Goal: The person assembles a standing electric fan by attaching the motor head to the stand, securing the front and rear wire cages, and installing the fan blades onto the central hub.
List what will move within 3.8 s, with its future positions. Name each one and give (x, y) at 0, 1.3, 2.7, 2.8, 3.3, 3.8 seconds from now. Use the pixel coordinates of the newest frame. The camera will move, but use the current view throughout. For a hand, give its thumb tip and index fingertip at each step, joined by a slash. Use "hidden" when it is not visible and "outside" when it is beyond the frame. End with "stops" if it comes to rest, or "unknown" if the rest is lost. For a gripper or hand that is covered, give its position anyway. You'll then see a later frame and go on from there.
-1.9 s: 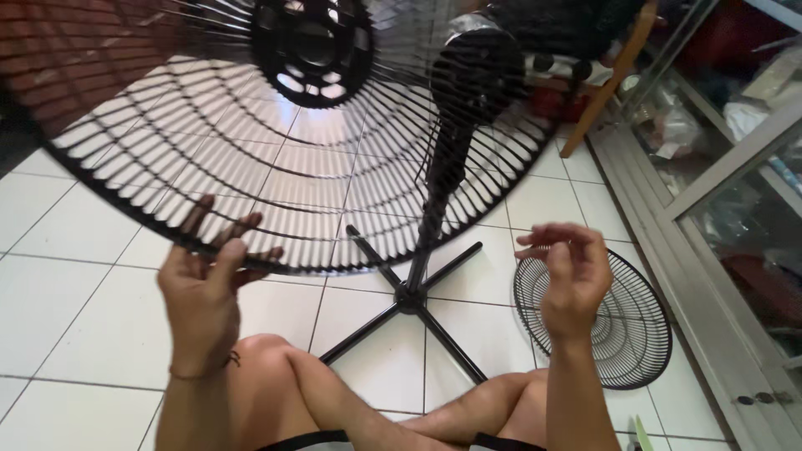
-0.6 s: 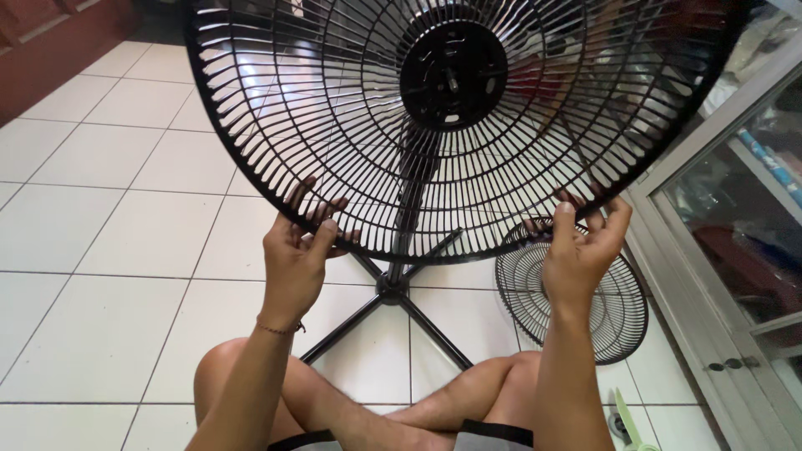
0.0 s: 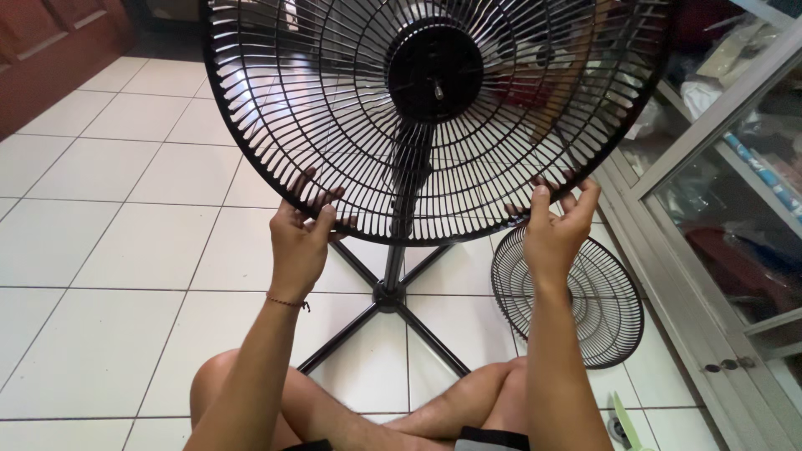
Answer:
large black rear fan cage: (435, 74) (431, 60) (428, 60) (430, 60) (431, 56) (431, 68)
left hand: (329, 207)/(314, 173) (345, 185)/(329, 172) (423, 111)/(432, 59) (429, 83)/(430, 32) (427, 83)/(430, 55) (429, 84)/(427, 57)
right hand: (541, 188)/(565, 171) (425, 76)/(435, 76) (422, 86)/(426, 73) (429, 84)/(428, 75) (431, 82)/(432, 76) (539, 136)/(560, 129)

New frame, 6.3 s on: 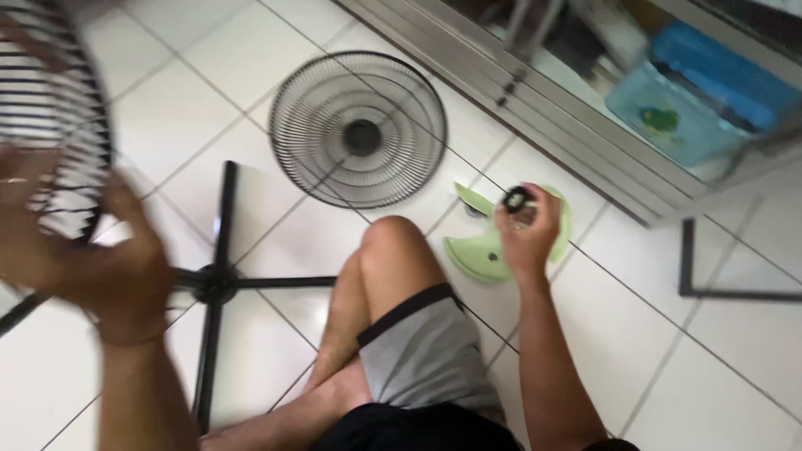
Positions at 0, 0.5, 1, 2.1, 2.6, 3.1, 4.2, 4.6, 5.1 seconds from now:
large black rear fan cage: (44, 119) outside outside outside outside outside stops
black plastic locking nut: (516, 200) outside outside outside outside outside outside outside outside
left hand: (100, 178)/(81, 169) outside outside outside outside outside (53, 390)/(41, 406) outside outside
right hand: (501, 210)/(523, 188) outside outside outside outside outside outside outside outside

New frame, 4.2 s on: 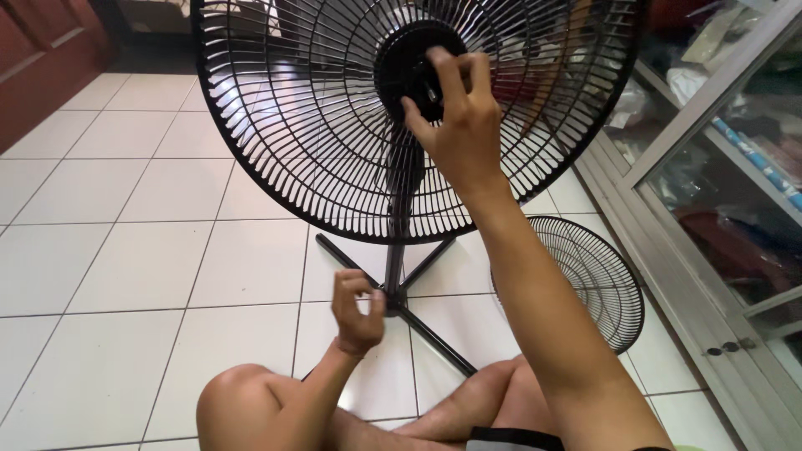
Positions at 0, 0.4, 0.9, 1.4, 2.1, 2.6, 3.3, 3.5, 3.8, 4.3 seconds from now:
left hand: (373, 283)/(367, 286) (321, 168)/(345, 151) (377, 116)/(381, 84) (364, 123)/(367, 92) (386, 148)/(388, 120) (389, 154)/(389, 126) (394, 159)/(390, 130) (394, 164)/(388, 137) (388, 210)/(382, 192) (360, 205)/(348, 181)
right hand: (408, 102)/(436, 58) (405, 91)/(444, 63) (407, 104)/(439, 64) (415, 111)/(435, 59) (395, 75)/(441, 79) (390, 99)/(441, 76) (402, 97)/(429, 56) (397, 91)/(433, 66) (413, 103)/(411, 53) (408, 97)/(430, 51)

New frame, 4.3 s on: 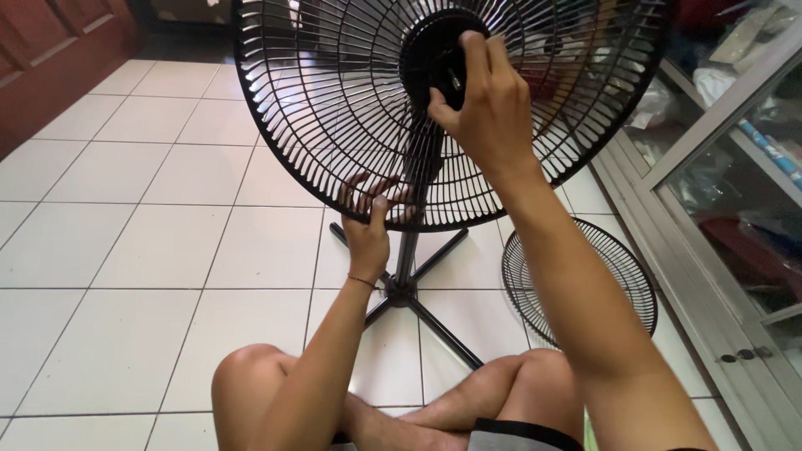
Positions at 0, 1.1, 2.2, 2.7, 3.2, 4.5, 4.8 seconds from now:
large black rear fan cage: (447, 59) (474, 73) (461, 60) (455, 59) (451, 65) (430, 57) (433, 60)
left hand: (381, 196)/(370, 172) (385, 199)/(373, 175) (359, 186)/(341, 158) (351, 181)/(331, 156) (386, 200)/(367, 184) (286, 131)/(273, 117) (281, 130)/(267, 114)
right hand: (437, 89)/(464, 41) (469, 97)/(478, 63) (495, 93)/(517, 61) (585, 123)/(647, 87) (624, 76)/(691, 26) (574, 117)/(630, 89) (562, 130)/(610, 107)

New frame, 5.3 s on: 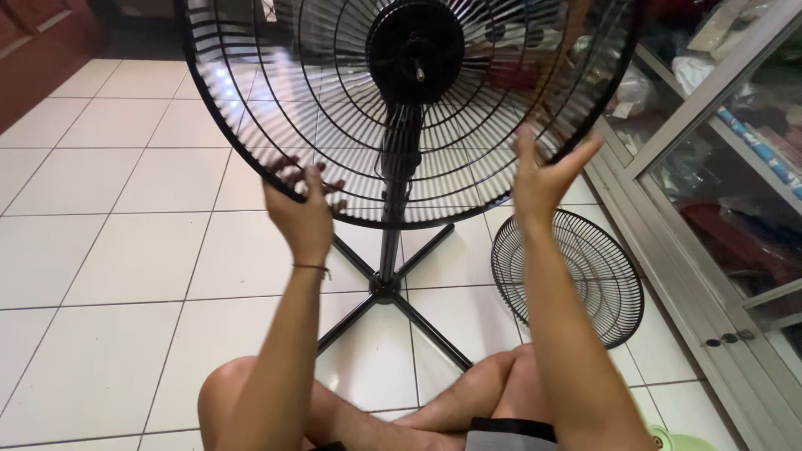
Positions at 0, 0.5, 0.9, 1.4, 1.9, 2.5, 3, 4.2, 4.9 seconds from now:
black plastic locking nut: (419, 64) (419, 64) (419, 64) (419, 64) (419, 64) (420, 78) (398, 72) (409, 76) (405, 81)
left hand: (313, 168)/(293, 159) (314, 177)/(307, 164) (327, 186)/(320, 174) (344, 183)/(339, 174) (342, 185)/(333, 175) (408, 238)/(368, 191) (401, 218)/(400, 197) (404, 218)/(408, 209) (407, 220)/(408, 207)
right hand: (525, 125)/(607, 118) (490, 156)/(550, 133) (509, 158)/(571, 131) (517, 139)/(583, 108) (513, 136)/(579, 116) (422, 98)/(423, 37) (398, 78)/(413, 35) (422, 90)/(420, 45) (419, 95)/(413, 54)

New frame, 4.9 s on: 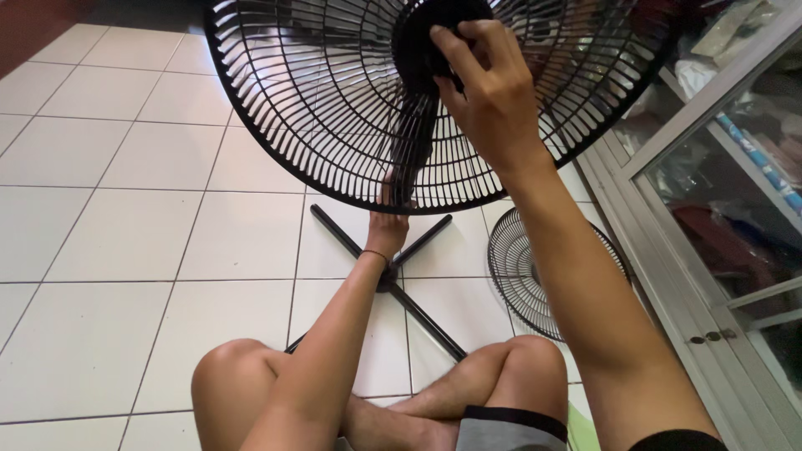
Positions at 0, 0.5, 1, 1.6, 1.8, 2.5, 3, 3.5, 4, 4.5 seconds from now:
left hand: (409, 209)/(410, 196) (407, 205)/(400, 184) (410, 206)/(407, 186) (408, 205)/(409, 188) (406, 206)/(411, 192) (407, 202)/(402, 181) stops
right hand: (440, 79)/(442, 34) (415, 49)/(460, 3) (410, 69)/(474, 1) (424, 66)/(449, 19) (434, 81)/(440, 37) (409, 84)/(453, 29) (416, 84)/(464, 47) (399, 65)/(451, 34) (407, 63)/(461, 36) (437, 46)/(458, 3)

